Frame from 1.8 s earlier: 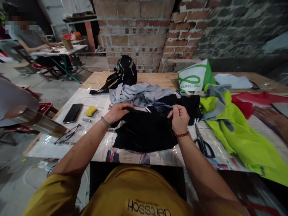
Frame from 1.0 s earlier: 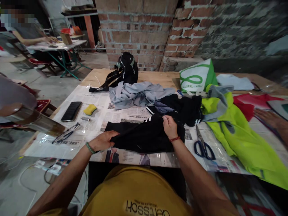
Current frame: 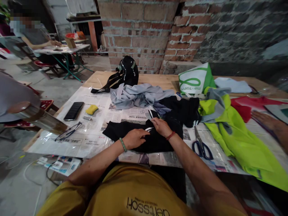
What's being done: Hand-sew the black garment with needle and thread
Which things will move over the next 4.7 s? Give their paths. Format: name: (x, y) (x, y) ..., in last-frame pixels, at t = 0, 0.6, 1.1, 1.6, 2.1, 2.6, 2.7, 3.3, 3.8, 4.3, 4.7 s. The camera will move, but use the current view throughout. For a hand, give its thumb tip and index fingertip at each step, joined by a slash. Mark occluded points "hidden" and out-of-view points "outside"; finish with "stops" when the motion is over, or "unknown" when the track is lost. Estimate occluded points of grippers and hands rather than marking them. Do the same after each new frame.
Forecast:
black garment with white stripes: (146, 136) (146, 124) (147, 130) (148, 130) (148, 128) (148, 130) (148, 130) (146, 130) (148, 129) stops
left hand: (144, 139)/(150, 136) (126, 124)/(131, 125) (132, 129)/(132, 126) (148, 129)/(151, 126) (156, 132)/(154, 132) (138, 130)/(140, 131) (131, 127)/(134, 128) (113, 122)/(117, 118) (152, 134)/(153, 135) (151, 132)/(151, 133) (151, 131)/(151, 132)
right hand: (152, 121)/(151, 122) (179, 119)/(177, 118) (173, 124)/(170, 123) (173, 122)/(170, 122) (169, 123)/(165, 121) (161, 124)/(159, 125) (162, 123)/(160, 124) (162, 122)/(160, 124) (164, 120)/(162, 122) (158, 136)/(155, 137) (155, 138)/(153, 139)

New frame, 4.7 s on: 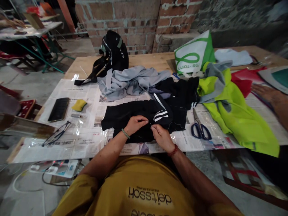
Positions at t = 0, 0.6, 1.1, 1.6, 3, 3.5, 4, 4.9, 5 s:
sewing needle with white thread: (151, 127) (151, 126) (151, 124) (149, 125) (149, 123) (148, 122) (152, 118) (151, 90) (154, 86)
left hand: (148, 121)/(148, 122) (150, 124)/(150, 124) (149, 123)/(151, 123) (146, 125)/(149, 124) (145, 125)/(149, 124) (146, 126)/(149, 126) (149, 130)/(150, 131) (147, 127)/(149, 128) (147, 127)/(149, 128)
right hand: (153, 128)/(151, 129) (152, 127)/(150, 128) (152, 126)/(149, 124) (152, 126)/(151, 126) (151, 122)/(149, 124) (149, 122)/(148, 121) (150, 114)/(152, 115) (151, 89)/(152, 89) (154, 84)/(154, 84)

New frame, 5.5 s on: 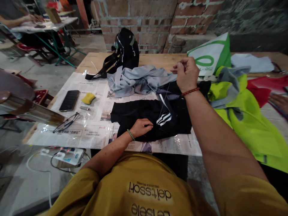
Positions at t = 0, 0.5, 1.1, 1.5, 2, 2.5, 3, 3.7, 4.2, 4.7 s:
sewing needle with white thread: (175, 67) (175, 60) (179, 46) (181, 42) (188, 27) (154, 107) (154, 121) (154, 118) (153, 119) (152, 122)
right hand: (179, 62)/(178, 63) (178, 54)/(179, 55) (185, 41)/(185, 43) (186, 36)/(186, 37) (192, 25)/(192, 26) (156, 109)/(153, 108) (158, 120)/(152, 121) (156, 118)/(154, 116) (153, 116)/(154, 119) (151, 119)/(153, 123)

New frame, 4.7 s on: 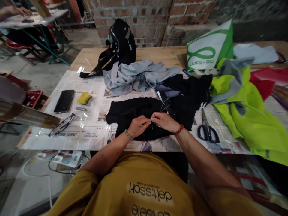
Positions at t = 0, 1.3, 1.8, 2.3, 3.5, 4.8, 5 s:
right hand: (151, 118)/(152, 122) (153, 126)/(152, 123) (153, 125)/(151, 123) (155, 124)/(153, 123) (157, 124)/(154, 123) (156, 122)/(156, 122) (157, 119)/(158, 120)

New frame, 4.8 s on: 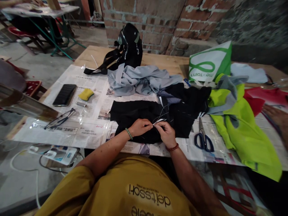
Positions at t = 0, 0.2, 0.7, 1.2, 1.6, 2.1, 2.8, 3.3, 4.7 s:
sewing needle with white thread: (153, 125) (155, 124) (161, 119) (172, 96) (185, 72) (191, 64) (167, 114) stops
left hand: (152, 126)/(153, 129) (152, 126)/(152, 130) (151, 126)/(152, 129) (151, 124)/(151, 126) (151, 124)/(151, 127) (151, 123)/(150, 126) (151, 125)/(153, 126) (156, 124)/(155, 126) (148, 118)/(148, 120)
right hand: (156, 126)/(156, 125) (158, 123)/(159, 124) (164, 118)/(164, 118) (172, 97)/(171, 98) (186, 69)/(186, 70) (190, 65)/(190, 68) (169, 114)/(168, 113) (168, 117)/(166, 115) (168, 116)/(166, 115)

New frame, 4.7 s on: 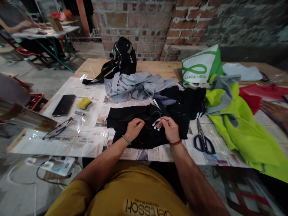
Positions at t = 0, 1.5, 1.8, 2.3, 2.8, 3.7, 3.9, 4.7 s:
left hand: (143, 123)/(144, 125) (139, 121)/(139, 114) (139, 123)/(141, 115) (143, 128)/(146, 120) (145, 131)/(151, 128) (145, 128)/(147, 129) (144, 128)/(147, 129) (142, 127)/(145, 127)

